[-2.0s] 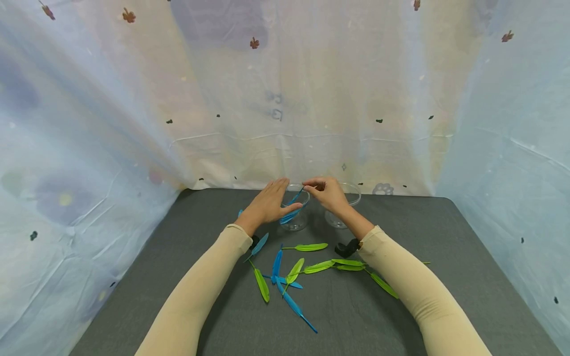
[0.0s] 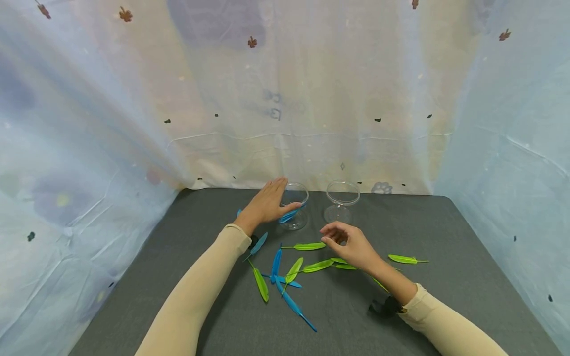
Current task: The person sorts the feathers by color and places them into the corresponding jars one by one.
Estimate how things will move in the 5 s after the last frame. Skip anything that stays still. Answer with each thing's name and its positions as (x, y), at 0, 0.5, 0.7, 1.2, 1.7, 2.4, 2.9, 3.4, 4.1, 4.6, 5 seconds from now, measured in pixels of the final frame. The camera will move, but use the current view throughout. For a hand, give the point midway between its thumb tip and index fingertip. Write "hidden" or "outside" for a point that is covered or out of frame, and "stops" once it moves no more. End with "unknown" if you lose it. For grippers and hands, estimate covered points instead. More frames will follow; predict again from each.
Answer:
blue feather: (292, 304) (292, 304) (292, 304) (292, 304) (291, 301) (288, 301) (296, 283) (309, 267) (325, 226) (333, 206) (332, 192)
right hand: (318, 239) (308, 274) (307, 288) (304, 313) (305, 323) (309, 314) (316, 292) (322, 262) (346, 228) (354, 207) (356, 192)

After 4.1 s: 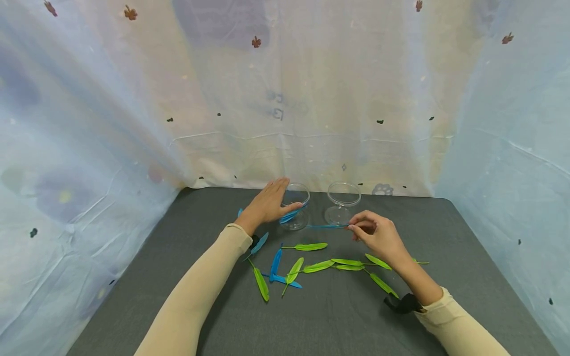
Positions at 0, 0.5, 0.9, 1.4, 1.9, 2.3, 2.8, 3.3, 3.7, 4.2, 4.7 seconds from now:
blue feather: (326, 226) (334, 207) (334, 192) (320, 190) (304, 191) (300, 194) (297, 196) (294, 200) (292, 212) stops
right hand: (347, 229) (355, 208) (358, 193) (337, 187) (322, 187) (314, 187) (307, 188) (302, 190) (306, 191) (318, 199) (316, 222)

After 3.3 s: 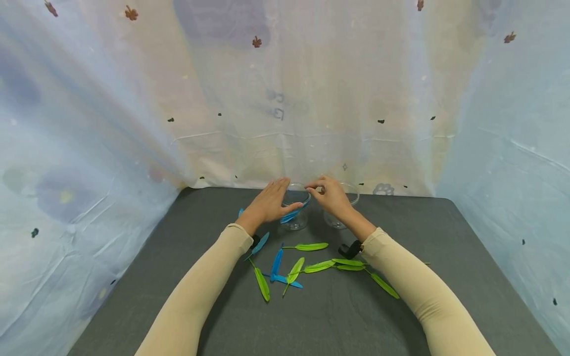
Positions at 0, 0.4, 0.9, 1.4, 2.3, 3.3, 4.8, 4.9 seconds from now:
blue feather: (295, 200) (292, 212) (292, 212) (292, 212) hidden hidden hidden hidden
right hand: (303, 190) (307, 191) (318, 199) (317, 222) (285, 273) (294, 291) (267, 292) (267, 289)

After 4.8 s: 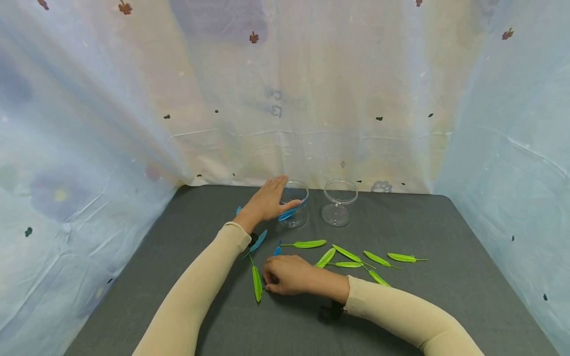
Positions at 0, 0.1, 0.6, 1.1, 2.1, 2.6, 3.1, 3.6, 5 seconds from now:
blue feather: hidden hidden hidden (320, 273) (323, 215) (322, 205) (313, 185) (299, 185) (291, 208)
right hand: (266, 290) (266, 287) (271, 265) (289, 250) (315, 209) (318, 193) (321, 179) (311, 180) (301, 184)

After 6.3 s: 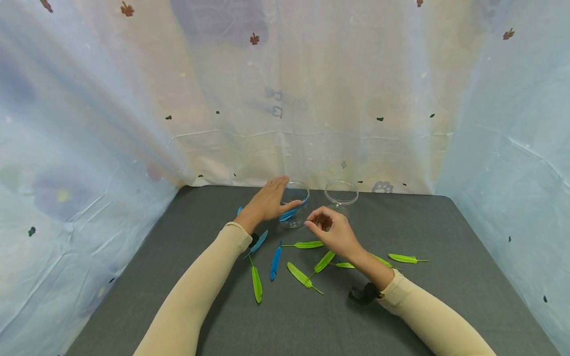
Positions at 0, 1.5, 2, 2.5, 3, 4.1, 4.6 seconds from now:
blue feather: (276, 262) (279, 267) (283, 279) (283, 278) (278, 274) (298, 250) (306, 244)
right hand: (303, 224) (274, 284) (279, 266) (287, 264) (295, 267) (308, 242) (321, 238)

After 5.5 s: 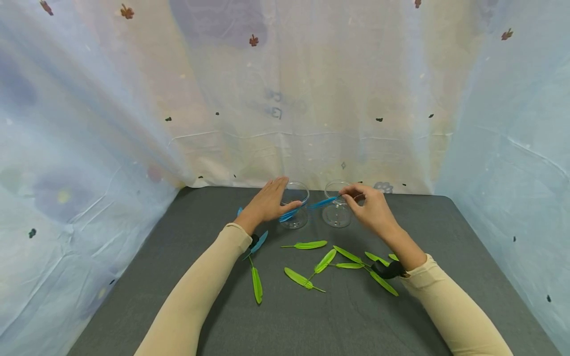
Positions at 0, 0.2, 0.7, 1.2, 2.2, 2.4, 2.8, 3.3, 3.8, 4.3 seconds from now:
blue feather: (324, 203) (323, 195) (319, 185) (305, 189) (292, 195) (292, 195) (288, 211) stops
right hand: (339, 197) (339, 190) (332, 181) (316, 181) (300, 187) (298, 188) (297, 186) (305, 185) stops

